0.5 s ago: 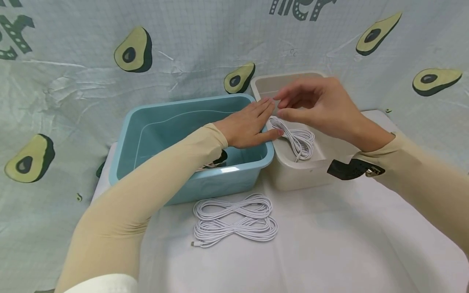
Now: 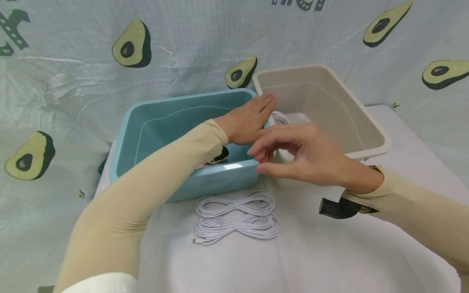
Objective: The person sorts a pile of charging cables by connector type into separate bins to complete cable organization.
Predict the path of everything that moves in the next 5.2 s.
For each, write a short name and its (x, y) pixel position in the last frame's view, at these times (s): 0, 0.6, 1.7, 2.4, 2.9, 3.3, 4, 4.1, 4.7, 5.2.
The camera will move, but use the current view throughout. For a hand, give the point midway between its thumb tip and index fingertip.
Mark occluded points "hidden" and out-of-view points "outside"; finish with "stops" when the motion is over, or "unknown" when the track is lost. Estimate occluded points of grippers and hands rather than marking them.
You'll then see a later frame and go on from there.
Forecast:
coiled white charging cable: (237, 227) (237, 227) (228, 231) (237, 245) (243, 243) (250, 238) (268, 225) (269, 223) (289, 168) (308, 114)
right hand: (253, 163) (233, 214) (227, 231) (232, 245) (238, 244) (246, 239) (263, 226) (263, 225) unknown

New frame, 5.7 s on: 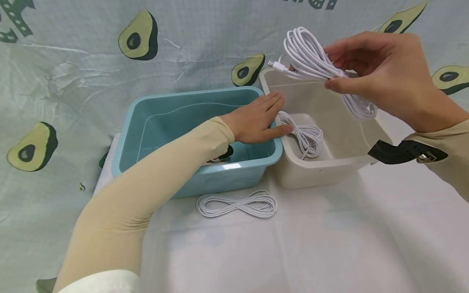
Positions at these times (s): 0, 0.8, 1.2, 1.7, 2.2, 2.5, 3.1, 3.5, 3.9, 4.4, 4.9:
coiled white charging cable: (331, 74) (315, 77) (314, 87) (312, 92) (306, 130) stops
right hand: (325, 71) (307, 75) (304, 82) (303, 88) (303, 88) (302, 85) (299, 87) (284, 112) (266, 151) (247, 201) (236, 217)

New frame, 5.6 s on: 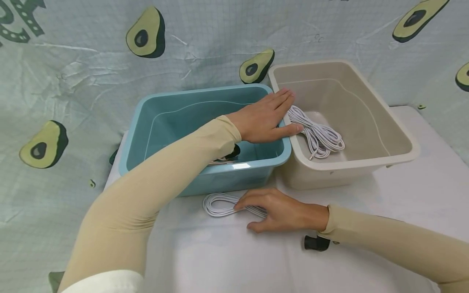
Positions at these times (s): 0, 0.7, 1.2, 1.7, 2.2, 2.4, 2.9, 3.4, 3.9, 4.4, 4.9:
coiled white charging cable: (242, 204) (241, 204) (244, 209) (247, 220) (258, 233) (266, 233) (282, 220) (311, 152) (333, 100) (340, 78) (335, 77)
right hand: (238, 218) (238, 206) (238, 208) (241, 219) (250, 233) (259, 232) (274, 220) (307, 155) (327, 101) (332, 76) (325, 75)

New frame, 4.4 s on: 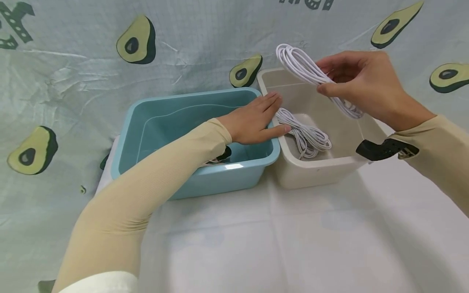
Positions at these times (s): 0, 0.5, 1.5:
coiled white charging cable: (322, 81) (319, 81) (308, 100)
right hand: (315, 79) (310, 79) (305, 90)

